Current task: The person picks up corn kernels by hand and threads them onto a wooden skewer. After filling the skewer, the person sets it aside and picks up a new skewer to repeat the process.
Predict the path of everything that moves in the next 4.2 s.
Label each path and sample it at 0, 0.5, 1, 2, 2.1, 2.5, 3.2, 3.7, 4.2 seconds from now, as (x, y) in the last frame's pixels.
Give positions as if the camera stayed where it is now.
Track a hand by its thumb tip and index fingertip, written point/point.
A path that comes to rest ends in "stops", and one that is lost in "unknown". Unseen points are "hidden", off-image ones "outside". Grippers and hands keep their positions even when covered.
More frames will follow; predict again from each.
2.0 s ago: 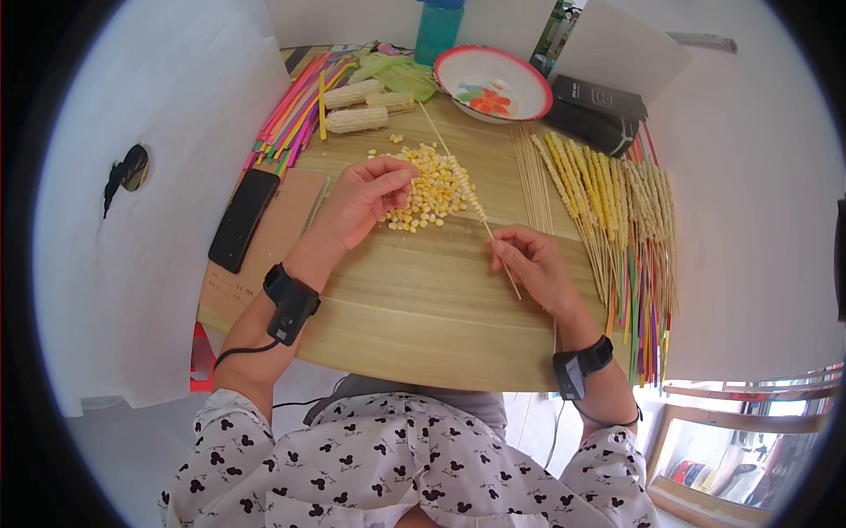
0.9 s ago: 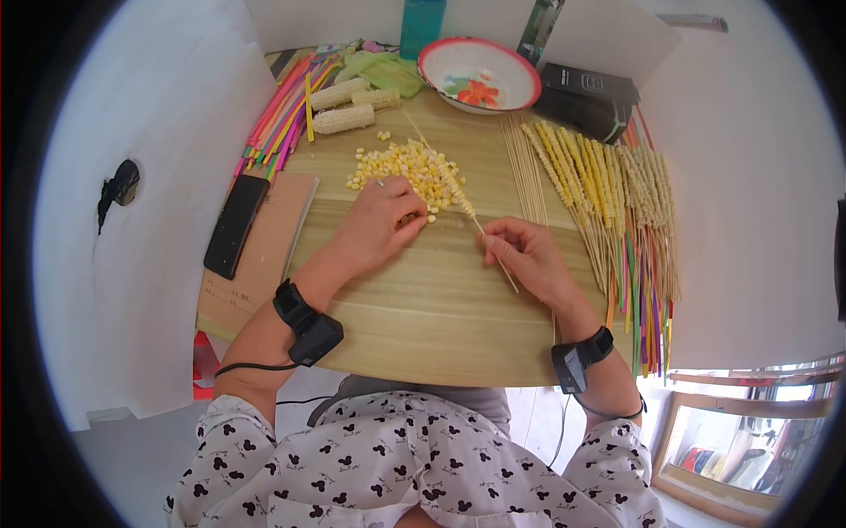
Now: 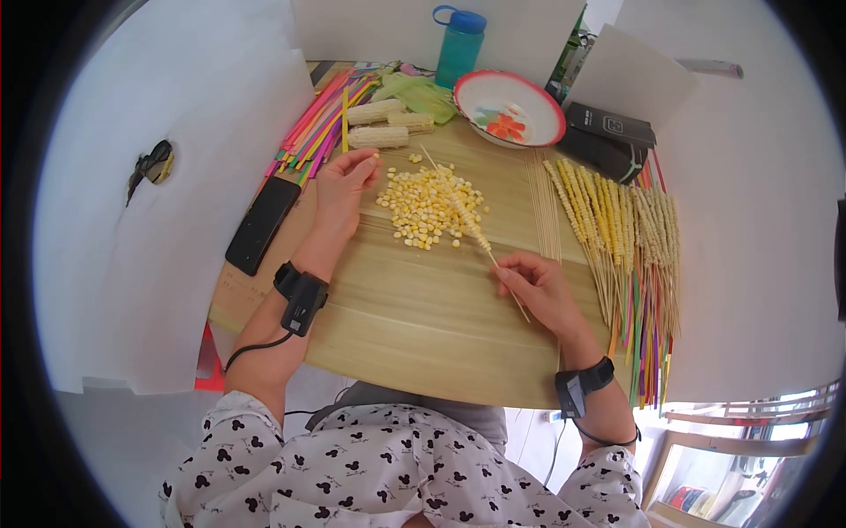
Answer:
wooden skewer threaded with corn kernels: (476, 232) (456, 240) stops

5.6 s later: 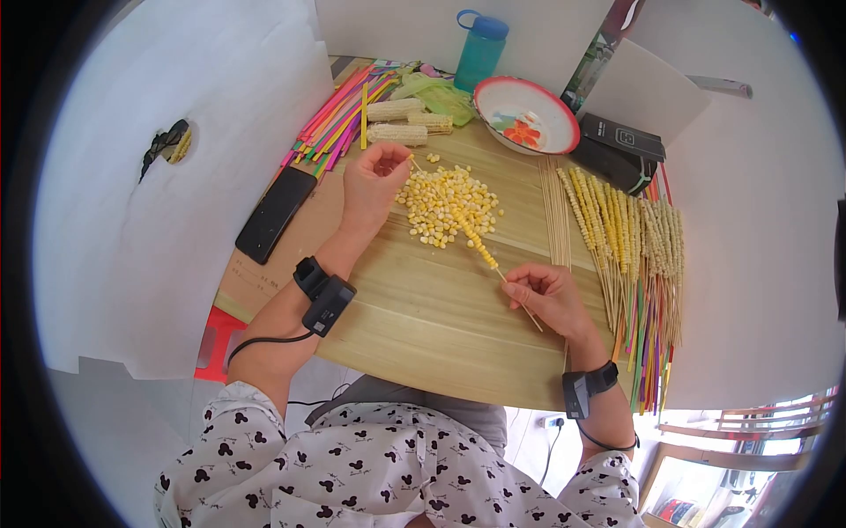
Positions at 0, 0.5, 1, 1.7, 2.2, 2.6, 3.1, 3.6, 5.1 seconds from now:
yellow corn kernel: (410, 157) (411, 158) (418, 164) (427, 168) (426, 166) (424, 164) (424, 159) (420, 161) (416, 156)

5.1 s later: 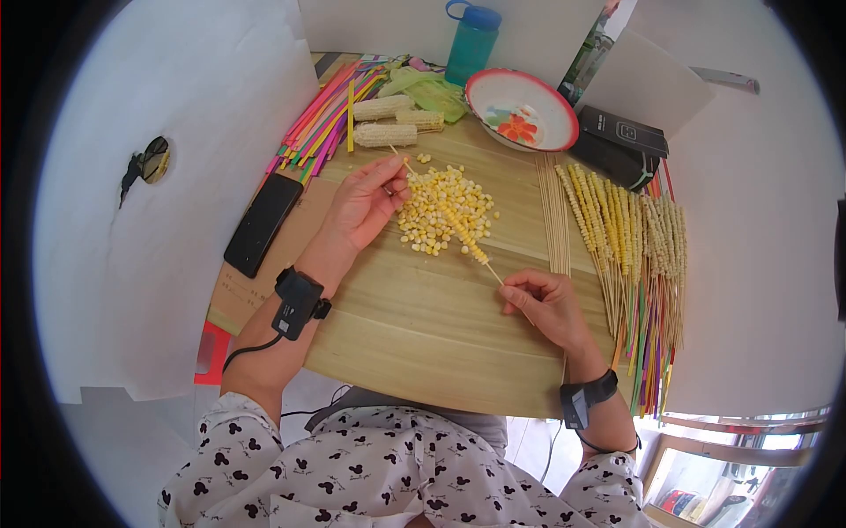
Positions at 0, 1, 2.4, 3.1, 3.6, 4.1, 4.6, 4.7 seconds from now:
wooden skewer threaded with corn kernels: (464, 235) (464, 236) (465, 232) (467, 232) (469, 232) (494, 222) stops
yellow corn kernel: (403, 160) (417, 169) (435, 186) (443, 194) (445, 194) hidden hidden hidden
left hand: (392, 161)/(404, 159) (406, 171)/(417, 168) (429, 189)/(434, 186) (436, 197)/(440, 192) (438, 197)/(442, 195) (450, 208)/(454, 212) (463, 257)/(466, 247) (464, 259)/(468, 246)
right hand: (505, 292)/(504, 291) (504, 293)/(501, 295) (503, 292)/(501, 292) (502, 291)/(500, 293) (505, 291)/(503, 292) (517, 278)/(514, 276) stops

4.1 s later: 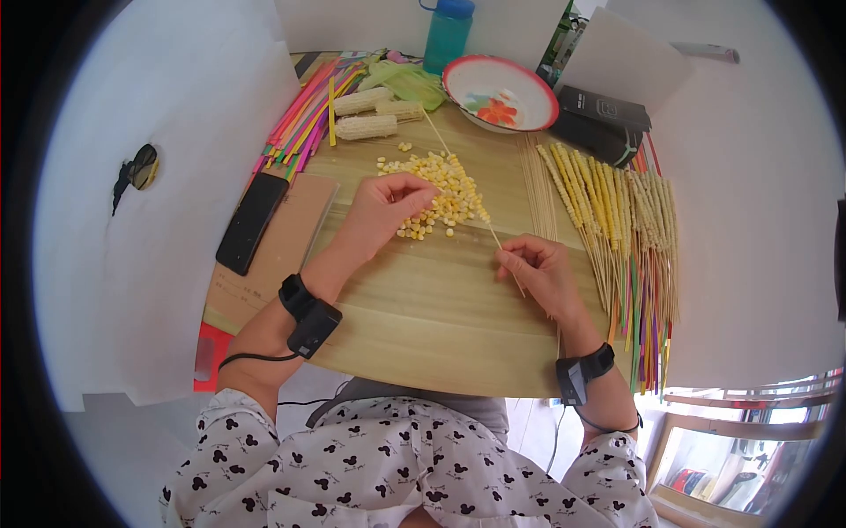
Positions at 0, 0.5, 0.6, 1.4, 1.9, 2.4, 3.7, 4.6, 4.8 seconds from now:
wooden skewer threaded with corn kernels: (476, 202) (474, 206) (473, 206) (458, 213) (442, 223) stops
yellow corn kernel: (449, 232) (452, 232) (452, 232) (361, 142) (358, 141) (361, 142) stops
left hand: (430, 191)/(435, 195) (447, 239)/(449, 228) (448, 241)/(451, 228) (352, 142)/(357, 142) (350, 142)/(353, 143) (354, 143)/(358, 146) stops
right hand: (502, 256)/(500, 255) (502, 258)/(498, 258) (501, 258)/(498, 259) (494, 267)/(492, 269) (487, 277)/(484, 275) stops

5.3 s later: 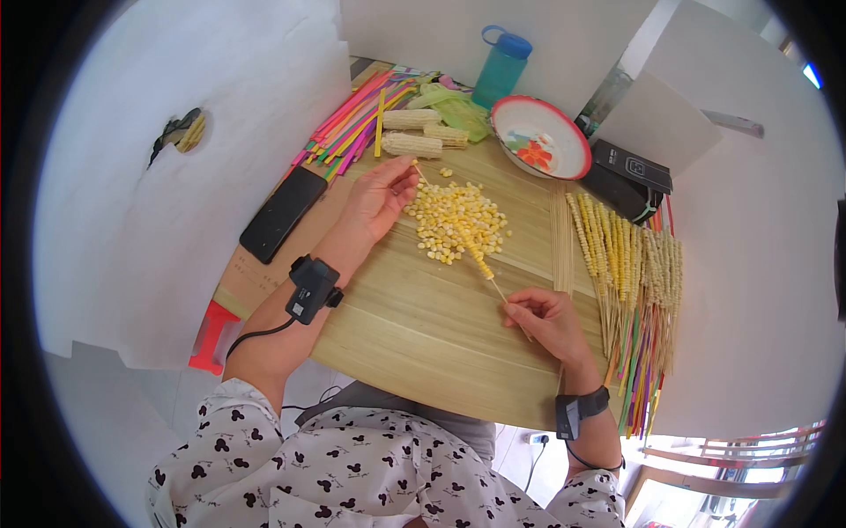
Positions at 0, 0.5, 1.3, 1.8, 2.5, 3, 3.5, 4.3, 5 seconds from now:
yellow corn kernel: (415, 162) (415, 162) (416, 161) (418, 162) (421, 167) (424, 168) (430, 171) (443, 183) (454, 195)

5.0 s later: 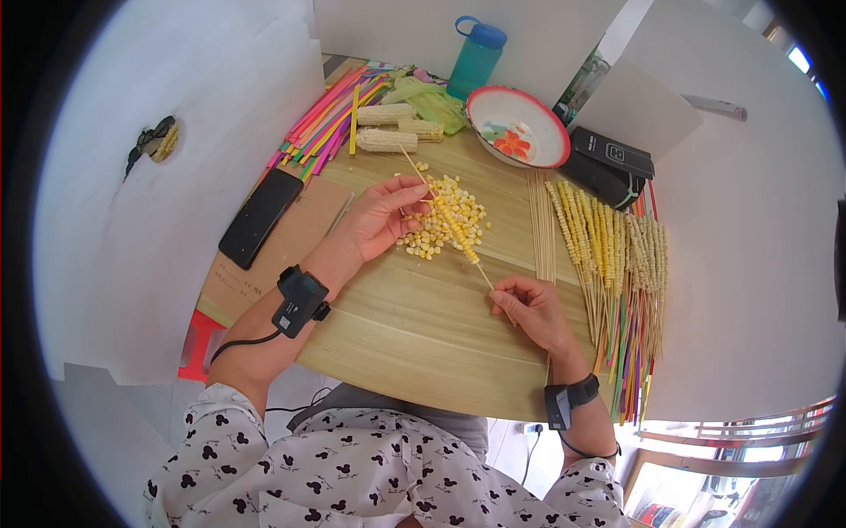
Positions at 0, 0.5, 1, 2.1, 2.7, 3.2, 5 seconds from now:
wooden skewer threaded with corn kernels: (459, 236) (459, 234) (460, 235) (448, 227) (425, 216) (422, 215) (434, 218)
left hand: (421, 189)/(423, 183) (426, 196)/(428, 191) (430, 197)/(431, 194) (403, 175)/(403, 172) (382, 161)/(389, 160) (379, 163)/(385, 162) (385, 167)/(391, 169)
right hand: (495, 295)/(493, 298) (495, 296)/(492, 297) (496, 295)/(494, 299) (501, 290)/(495, 293) (657, 510)/(448, 526) unknown

